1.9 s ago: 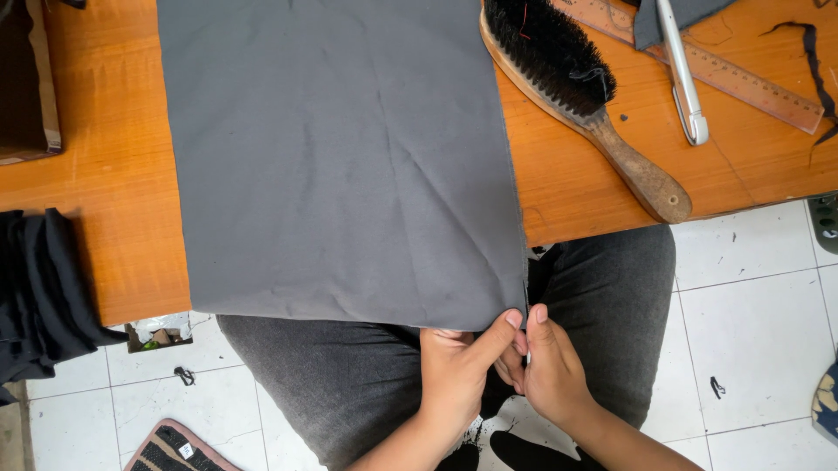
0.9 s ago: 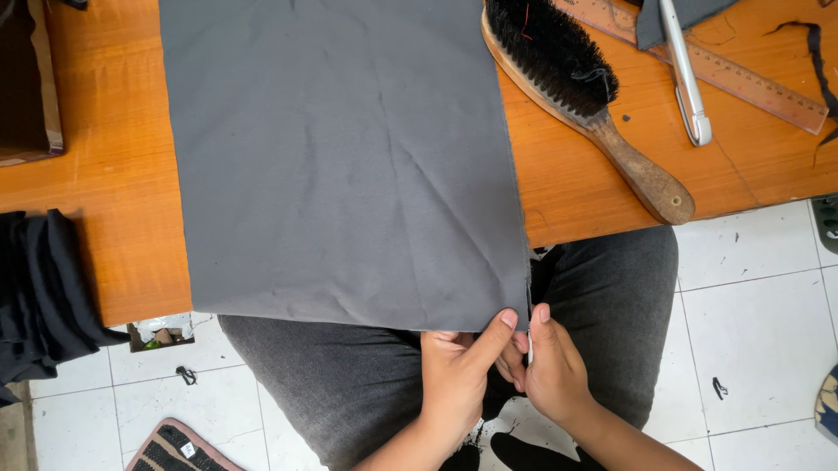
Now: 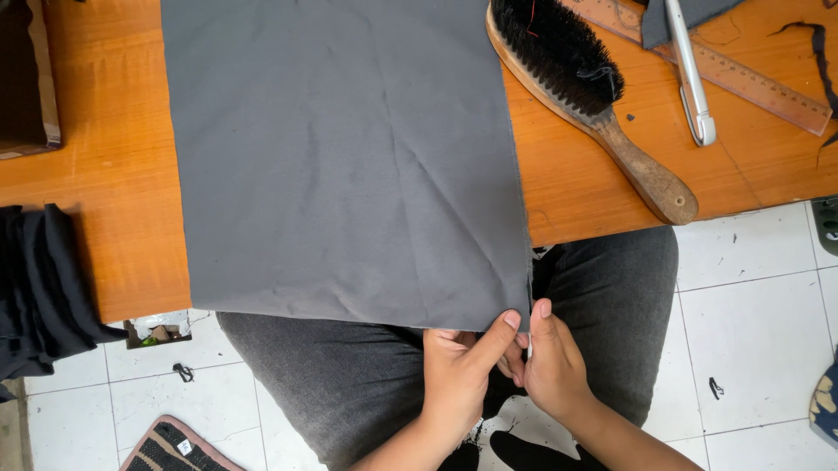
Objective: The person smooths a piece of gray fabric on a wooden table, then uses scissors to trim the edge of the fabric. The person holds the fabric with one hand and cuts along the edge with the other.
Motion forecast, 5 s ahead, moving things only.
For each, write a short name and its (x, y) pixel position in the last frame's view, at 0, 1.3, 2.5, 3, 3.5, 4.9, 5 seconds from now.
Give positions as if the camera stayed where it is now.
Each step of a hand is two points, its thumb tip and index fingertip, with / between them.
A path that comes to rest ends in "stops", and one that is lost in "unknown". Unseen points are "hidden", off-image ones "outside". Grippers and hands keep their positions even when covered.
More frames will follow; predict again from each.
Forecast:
small scissors: (530, 322) (529, 314) (530, 309) (531, 302) (534, 293) stops
right hand: (543, 301)/(525, 374) (544, 297)/(520, 356) (542, 296)/(522, 369) (542, 292)/(523, 363) (548, 286)/(534, 343) (548, 286)/(529, 341) (549, 286)/(536, 340)

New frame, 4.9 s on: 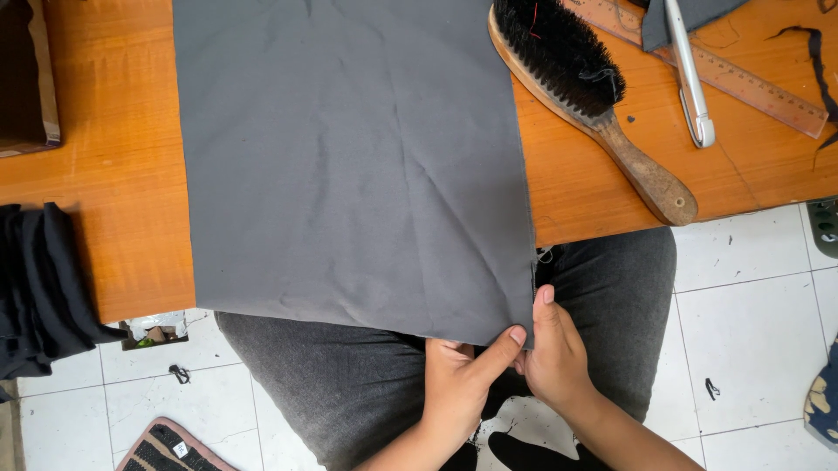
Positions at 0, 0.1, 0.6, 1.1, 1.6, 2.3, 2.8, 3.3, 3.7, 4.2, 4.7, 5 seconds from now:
left hand: (521, 329)/(515, 346) (521, 330)/(515, 345) (521, 331)/(513, 356) (518, 333)/(511, 331) (521, 333)/(516, 350) (522, 334)/(515, 348) (523, 335)/(518, 354) (520, 340)/(515, 350) (519, 342)/(514, 338) (518, 344)/(510, 314) stops
right hand: (548, 287)/(529, 342) (549, 287)/(536, 341) (550, 293)/(527, 350) (551, 287)/(542, 340) (551, 283)/(539, 339) (549, 285)/(540, 337) (551, 282)/(540, 335) (550, 285)/(545, 337) (549, 287)/(546, 335) stops

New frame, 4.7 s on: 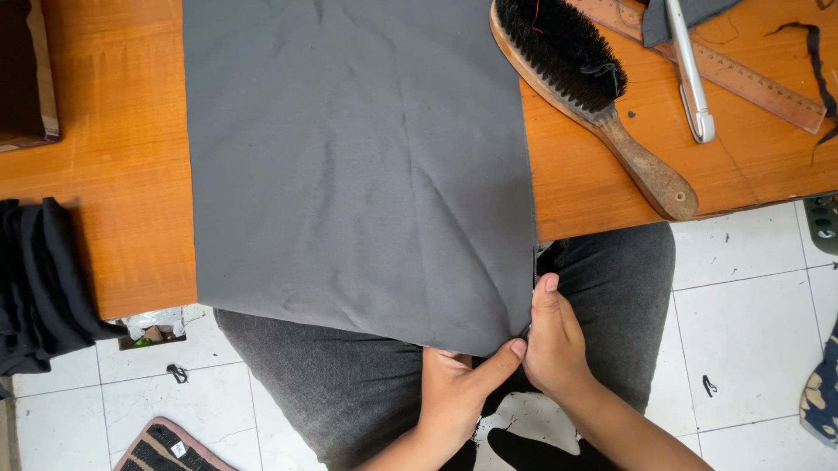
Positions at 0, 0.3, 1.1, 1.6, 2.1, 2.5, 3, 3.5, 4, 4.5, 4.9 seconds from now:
left hand: (521, 342)/(511, 316) (520, 343)/(508, 313) (518, 347)/(504, 313) (518, 350)/(508, 323) (518, 357)/(503, 319) (519, 361)/(502, 320) (521, 364)/(505, 325) (521, 369)/(504, 327) (520, 372)/(506, 333) (522, 374)/(509, 337) (522, 376)/(512, 341)
right hand: (548, 278)/(549, 326) (548, 276)/(549, 325) (549, 277)/(542, 327) (549, 277)/(543, 328) (549, 275)/(539, 325) (548, 277)/(549, 325) (549, 276)/(547, 326) (548, 276)/(549, 323) (547, 276)/(548, 323) (559, 282)/(508, 303) (553, 278)/(532, 325)

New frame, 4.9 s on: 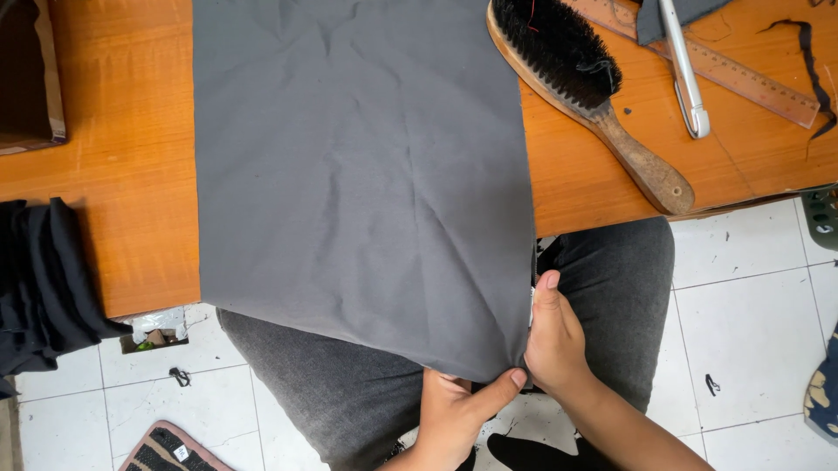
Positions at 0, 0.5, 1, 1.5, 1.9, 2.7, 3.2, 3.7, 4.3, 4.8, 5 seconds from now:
right hand: (552, 275)/(532, 323) (554, 274)/(549, 324) (556, 273)/(553, 324) (549, 276)/(548, 326) (557, 275)/(551, 328) (552, 275)/(554, 323) (551, 275)/(555, 324) (550, 275)/(553, 323) (550, 273)/(552, 321) (550, 273)/(547, 319) (551, 272)/(542, 318)

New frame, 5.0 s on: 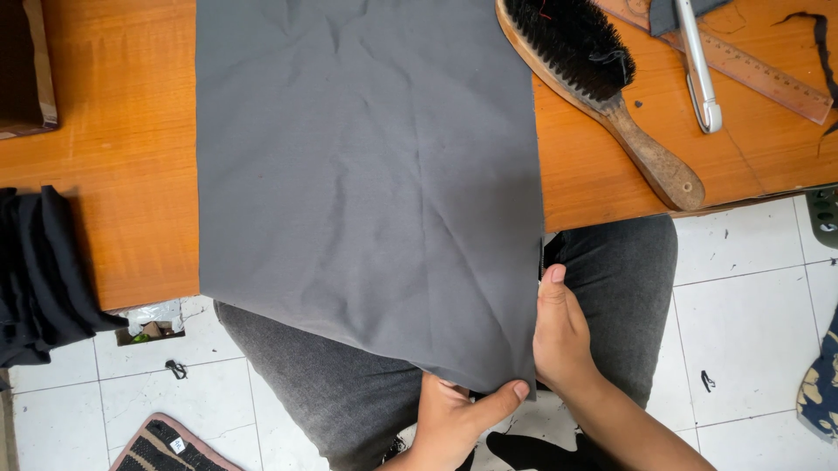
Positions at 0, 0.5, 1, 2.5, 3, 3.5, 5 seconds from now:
left hand: (524, 382)/(510, 345) (523, 383)/(512, 362) (527, 389)/(519, 375) (523, 402)/(507, 374) (521, 403)/(501, 399) (520, 403)/(505, 396) (517, 402)/(499, 403)
right hand: (556, 268)/(545, 314) (554, 267)/(540, 310) (556, 266)/(523, 290) (557, 264)/(517, 297) (558, 263)/(523, 301) (568, 270)/(513, 267) (560, 268)/(555, 316)

